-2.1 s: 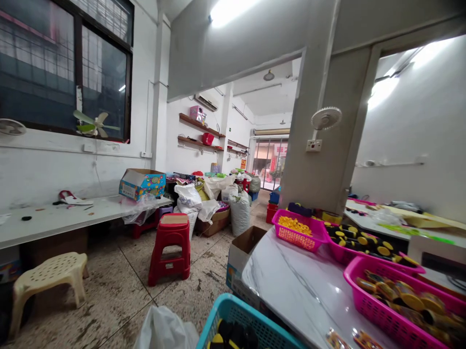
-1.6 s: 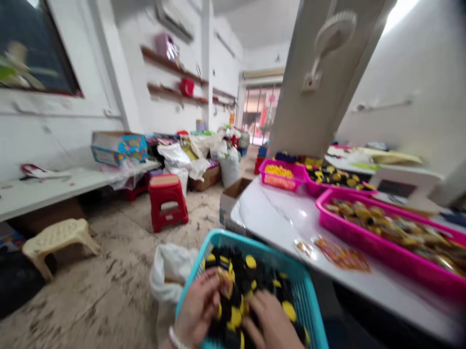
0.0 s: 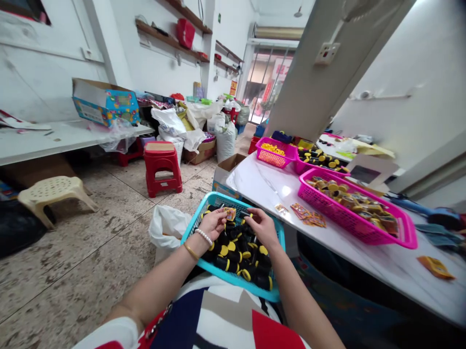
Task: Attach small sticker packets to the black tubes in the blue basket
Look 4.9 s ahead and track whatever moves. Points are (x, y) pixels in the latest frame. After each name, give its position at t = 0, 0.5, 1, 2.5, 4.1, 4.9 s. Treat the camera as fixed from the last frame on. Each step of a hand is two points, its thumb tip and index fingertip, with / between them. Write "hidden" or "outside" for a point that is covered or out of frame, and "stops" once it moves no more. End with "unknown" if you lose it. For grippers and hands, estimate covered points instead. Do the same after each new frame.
orange printed sticker packet: (230, 213) (231, 217) (233, 222) (250, 233) hidden hidden
black tube with yellow cap: (248, 215) (241, 220) (241, 228) (251, 233) hidden hidden
left hand: (231, 212)/(230, 210) (231, 215)/(231, 213) (231, 216)/(232, 220) (248, 225)/(248, 234) unknown
right hand: (246, 215)/(246, 210) (242, 222)/(242, 215) (239, 229)/(237, 221) (249, 236)/(248, 221) (250, 252)/(248, 241) (285, 208)/(286, 208)

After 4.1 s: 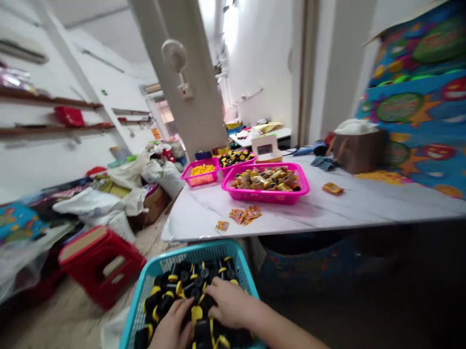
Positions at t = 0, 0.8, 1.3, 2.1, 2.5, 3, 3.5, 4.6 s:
orange printed sticker packet: (222, 226) (221, 227) (185, 275) (179, 307) (180, 309) (175, 314) (175, 316) (160, 304)
right hand: (208, 312)/(205, 295) (221, 227)/(224, 224) (188, 272)/(190, 274) (177, 298)/(185, 311) (181, 303)/(186, 314) (177, 316)/(176, 320) (176, 320)/(176, 323) (159, 298)/(163, 286)

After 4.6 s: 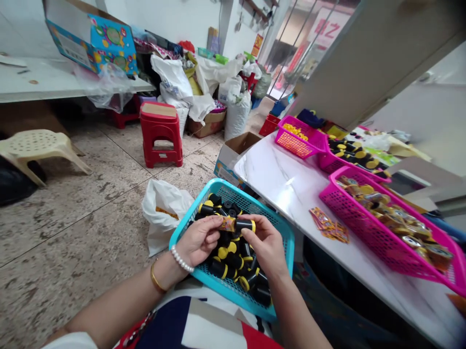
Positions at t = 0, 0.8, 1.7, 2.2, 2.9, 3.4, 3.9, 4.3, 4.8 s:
orange printed sticker packet: (228, 224) (230, 231) (237, 237) (246, 230) (258, 243) (375, 186) hidden hidden hidden
black tube with yellow cap: (245, 225) (245, 229) (242, 238) (247, 230) (258, 243) (375, 186) hidden hidden hidden
orange printed sticker packet: hidden hidden hidden hidden hidden hidden (320, 212) (287, 208) (243, 239)
left hand: (225, 220)/(223, 221) (231, 225)/(228, 229) (250, 240)/(245, 235) (254, 237)/(250, 231) (261, 225)/(253, 237) (255, 242)/(249, 239) (246, 242)/(242, 245) (254, 230)/(250, 231) (250, 226)/(244, 239)
right hand: (243, 229)/(245, 219) (242, 228)/(247, 225) (250, 248)/(250, 233) (254, 235)/(251, 229) (260, 245)/(260, 237) (369, 199)/(375, 188) (326, 213)/(321, 215) (295, 215)/(293, 216) (249, 233)/(250, 244)

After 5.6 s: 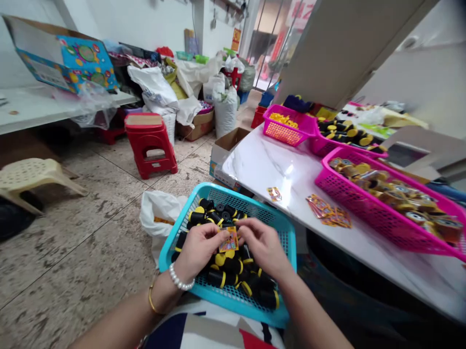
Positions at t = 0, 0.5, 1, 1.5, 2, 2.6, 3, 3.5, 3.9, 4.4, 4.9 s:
orange printed sticker packet: (229, 239) (234, 239) (229, 240) (225, 236) (221, 234) (223, 231) (224, 232) (228, 238) (227, 234) (232, 240) (231, 243)
black tube with yellow cap: hidden hidden hidden hidden (239, 230) (251, 230) (252, 239) (267, 252) (252, 247) (247, 247) (245, 250)
left hand: (230, 230)/(223, 241) (219, 233)/(224, 241) (214, 234)/(217, 235) (224, 238)/(225, 240) (218, 229)/(219, 230) (220, 226)/(219, 229) (219, 226)/(220, 231) (223, 230)/(222, 239) (223, 230)/(222, 233) (229, 235)/(228, 239) (228, 235)/(228, 237)
right hand: (246, 221)/(243, 224) (240, 234)/(242, 253) (236, 237)/(239, 257) (227, 243)/(226, 256) (241, 233)/(234, 223) (256, 228)/(254, 223) (256, 222)/(244, 223) (276, 225)/(255, 249) (253, 239)/(240, 234) (245, 250)/(237, 228) (241, 256)/(236, 237)

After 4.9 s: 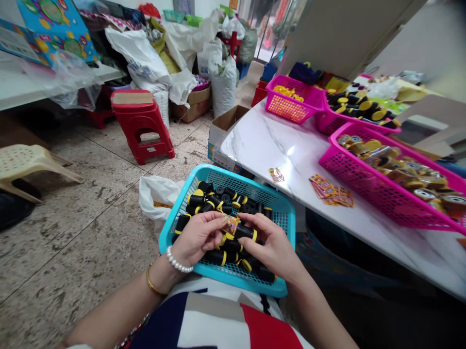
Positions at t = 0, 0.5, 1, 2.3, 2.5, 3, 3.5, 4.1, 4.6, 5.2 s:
orange printed sticker packet: (231, 226) (234, 226) (232, 232) (240, 246) (239, 245) (237, 246) (237, 237) (232, 229) (366, 136) hidden
black tube with yellow cap: (246, 233) (250, 231) (244, 238) (241, 248) (240, 247) (238, 247) (237, 239) (232, 229) (366, 136) hidden
left hand: (228, 218)/(228, 220) (227, 221)/(229, 225) (242, 236)/(239, 232) (240, 232)/(236, 242) (239, 229)/(238, 241) (238, 225)/(236, 242) (239, 226)/(236, 241) (240, 231)/(241, 243) (241, 237)/(242, 234) (238, 226)/(235, 230)
right hand: (241, 239)/(236, 220) (246, 235)/(239, 222) (240, 248)/(239, 219) (245, 246)/(246, 239) (246, 248)/(247, 242) (242, 250)/(241, 240) (242, 247)/(240, 241) (238, 248)/(235, 236) (377, 139)/(377, 137) (275, 186)/(280, 170)

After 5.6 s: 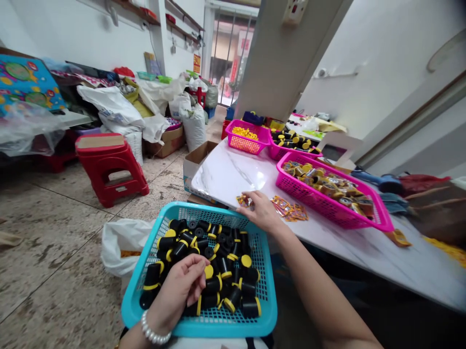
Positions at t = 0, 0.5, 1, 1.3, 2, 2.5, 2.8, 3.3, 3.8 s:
orange printed sticker packet: (243, 201) (241, 196) (211, 264) (206, 287) (210, 275) (212, 269) (211, 271) (213, 267) (206, 267)
left hand: (209, 258)/(209, 266) (206, 259)/(208, 266) (207, 261)/(207, 267) (206, 262)/(202, 282) (210, 264)/(207, 275) (201, 264)/(205, 269) (203, 263)/(206, 266) (207, 269)/(208, 267) (203, 259)/(202, 260)
right hand: (239, 206)/(241, 193) (243, 198)/(244, 201) (213, 270)/(215, 246) (219, 255)/(221, 269) (215, 262)/(216, 268) (218, 261)/(221, 277) (217, 264)/(220, 280) (214, 270)/(214, 277) (215, 286)/(209, 278)

